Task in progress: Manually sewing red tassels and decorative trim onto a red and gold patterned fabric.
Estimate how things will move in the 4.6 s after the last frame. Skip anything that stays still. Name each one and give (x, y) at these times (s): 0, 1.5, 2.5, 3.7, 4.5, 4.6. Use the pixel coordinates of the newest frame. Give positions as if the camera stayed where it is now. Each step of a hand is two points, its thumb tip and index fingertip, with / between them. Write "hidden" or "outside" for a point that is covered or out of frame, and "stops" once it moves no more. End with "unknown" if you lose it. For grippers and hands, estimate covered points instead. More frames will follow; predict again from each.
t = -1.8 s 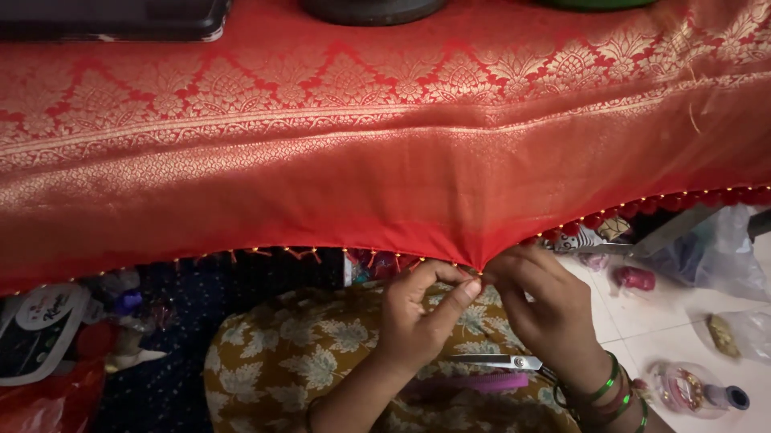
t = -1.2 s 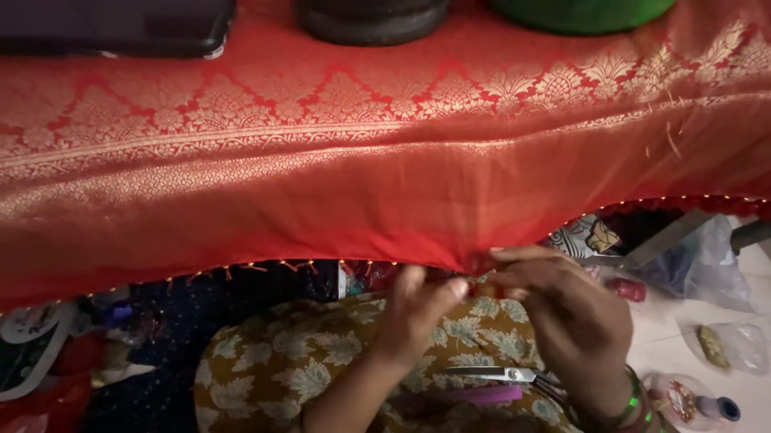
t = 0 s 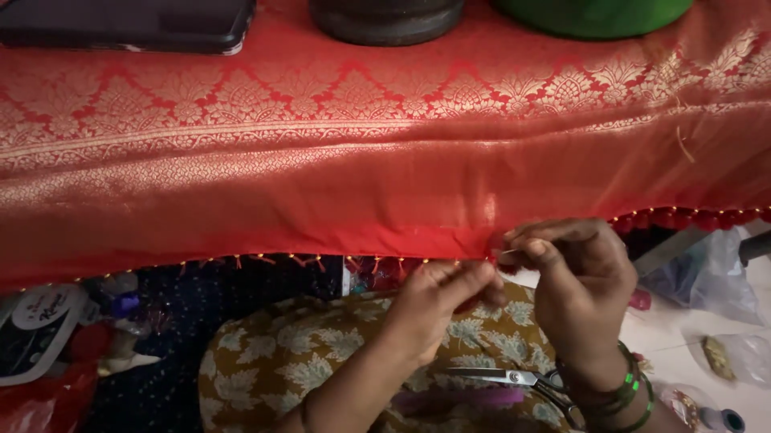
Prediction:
red silk thread bundle: (479, 295) (491, 299) (523, 259) (462, 259) (477, 279) (472, 271)
sewing needle: (510, 251) (546, 246) (620, 244) hidden (477, 321) hidden
left hand: (481, 274)/(490, 288) (500, 276)/(511, 279) (479, 266)/(492, 284) (441, 260)/(441, 250) (464, 239)/(468, 245) (465, 241)/(475, 250)
right hand: (538, 244)/(545, 236) (574, 236)/(583, 234) (667, 240)/(669, 251) (475, 266)/(460, 280) (486, 261)/(466, 272) (493, 264)/(465, 277)

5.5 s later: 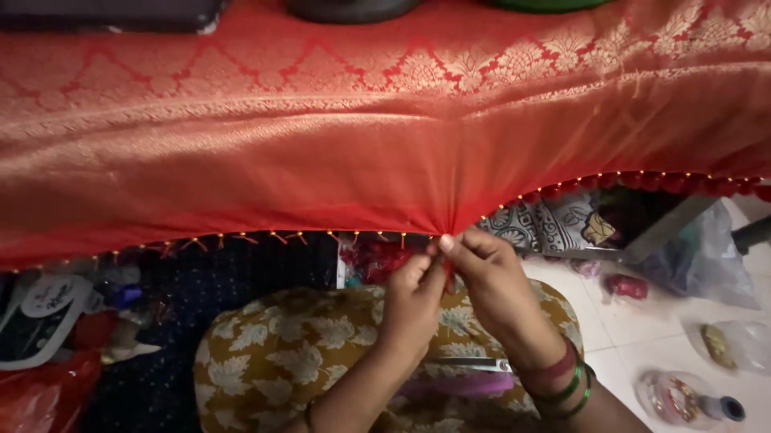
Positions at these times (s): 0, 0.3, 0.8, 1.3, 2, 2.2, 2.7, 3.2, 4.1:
red silk thread bundle: (449, 272) (450, 286) (447, 269) (450, 266) (454, 263) (461, 285) (452, 276) (436, 280) (429, 257)
left hand: (443, 263)/(454, 259) (451, 253)/(460, 250) (449, 248)/(459, 249) (452, 250)/(459, 249) (441, 246)/(455, 247) (455, 260)/(467, 260) (456, 250)/(469, 253) (448, 264)/(453, 264) (426, 263)/(428, 252)
right hand: (453, 243)/(447, 255) (465, 260)/(442, 263) (691, 87)/(668, 102) (592, 204)/(581, 192) (691, 291)/(688, 295) (476, 313)/(455, 271) (471, 308)/(467, 278) (443, 261)/(428, 242) (462, 271)/(453, 256)

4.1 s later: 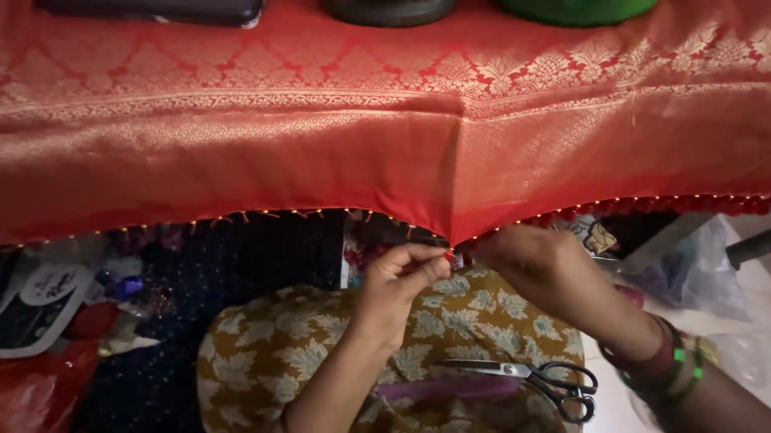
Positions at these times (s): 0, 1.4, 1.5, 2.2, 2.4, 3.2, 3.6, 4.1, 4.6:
red silk thread bundle: (447, 259) (429, 268) (427, 269) (432, 268) (423, 264) (428, 277) hidden hidden hidden
short gold thread: hidden hidden hidden (459, 247) (453, 251) (462, 264) hidden hidden hidden
left hand: (444, 265)/(446, 255) (445, 260)/(443, 255) (451, 260)/(445, 254) (460, 258)/(454, 258) (451, 256)/(444, 251) (460, 270)/(463, 262) (458, 271)/(458, 266) (454, 269)/(452, 263) (458, 281)/(459, 276)
right hand: (483, 272)/(475, 258) (463, 250)/(456, 233) (472, 246)/(463, 227) (472, 255)/(469, 253) (468, 256)/(469, 253) (495, 282)/(481, 264) (491, 268)/(479, 242) (480, 271)/(471, 253) (483, 246)/(485, 238)

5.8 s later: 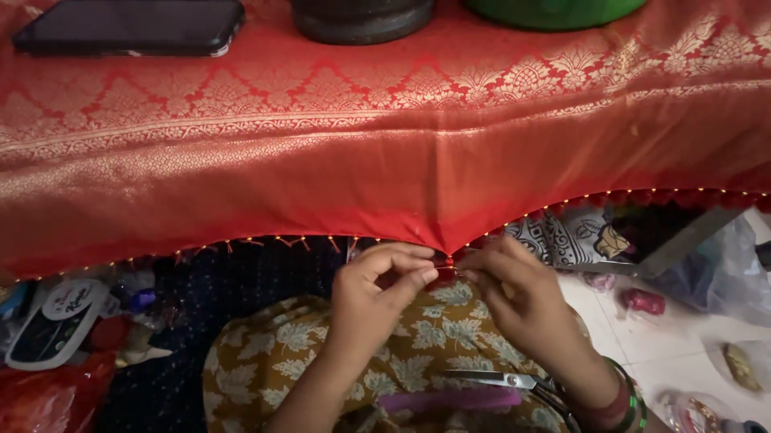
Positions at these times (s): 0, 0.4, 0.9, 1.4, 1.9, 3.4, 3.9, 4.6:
black-handled scissors: (522, 381) (522, 381) (522, 381) (522, 381) (522, 381) (582, 407) (522, 332) (569, 310)
red silk thread bundle: (441, 275) (433, 274) (426, 276) (419, 278) (411, 281) (413, 272) (425, 259) (430, 233)
short gold thread: (447, 267) (438, 264) (444, 269) (450, 274) (457, 279) (447, 248) (421, 251) hidden
left hand: (432, 271)/(429, 264) (419, 259)/(410, 263) (446, 279)/(447, 273) (425, 272)/(417, 267) (450, 285)/(446, 278) (440, 262)/(434, 258) (409, 259)/(405, 262) (427, 238)/(434, 234)
right hand: (471, 278)/(465, 267) (474, 278)/(456, 263) (461, 266)/(457, 252) (445, 274)/(439, 253) (472, 277)/(469, 272) outside (573, 398)/(560, 380) (586, 380)/(601, 345)

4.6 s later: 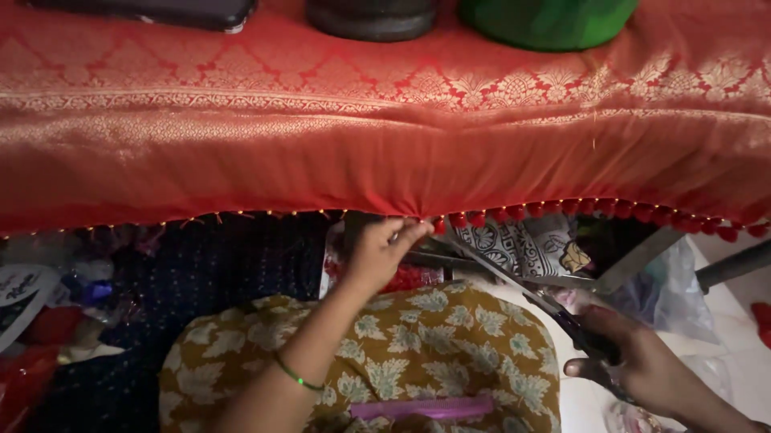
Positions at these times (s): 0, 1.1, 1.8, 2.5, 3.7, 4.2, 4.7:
black-handled scissors: (549, 306) (505, 333) (463, 358) stops
red silk thread bundle: (428, 227) (388, 246) (395, 271) hidden (447, 276) (451, 279) (427, 269)
left hand: (425, 231)/(430, 229) (387, 243)/(396, 242) (386, 252)/(397, 249) (433, 296)/(441, 283) (429, 239)/(442, 240) (408, 230)/(417, 231) (402, 242)/(404, 239)
right hand: (562, 369)/(575, 339) (536, 369)/(532, 361) (421, 262)/(413, 260) (435, 291)/(434, 278) (468, 287)/(461, 270) (472, 288)/(461, 274) (450, 281)/(440, 264)

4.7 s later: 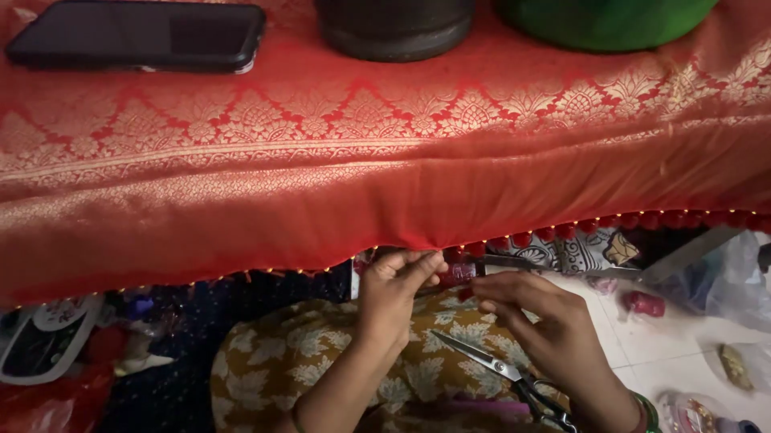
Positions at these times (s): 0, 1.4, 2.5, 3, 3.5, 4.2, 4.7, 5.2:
red silk thread bundle: (466, 293) hidden hidden (448, 298) (459, 321) (483, 309) (488, 283) (488, 278)
sewing needle: hidden hidden hidden hidden hidden hidden (510, 260) (525, 266)
left hand: (434, 258)/(436, 254) (454, 311)/(451, 305) (458, 315)/(455, 309) (459, 316)/(454, 310) (472, 291)/(494, 290) (480, 286)/(497, 293) (479, 283)/(488, 286) (466, 286)/(481, 291)
right hand: (493, 307)/(481, 288) (493, 297)/(475, 279) (487, 298)/(470, 280) (484, 313)/(469, 298) (516, 299)/(511, 289) (533, 288)/(534, 282) (547, 253)/(551, 249) (562, 256)/(565, 247)

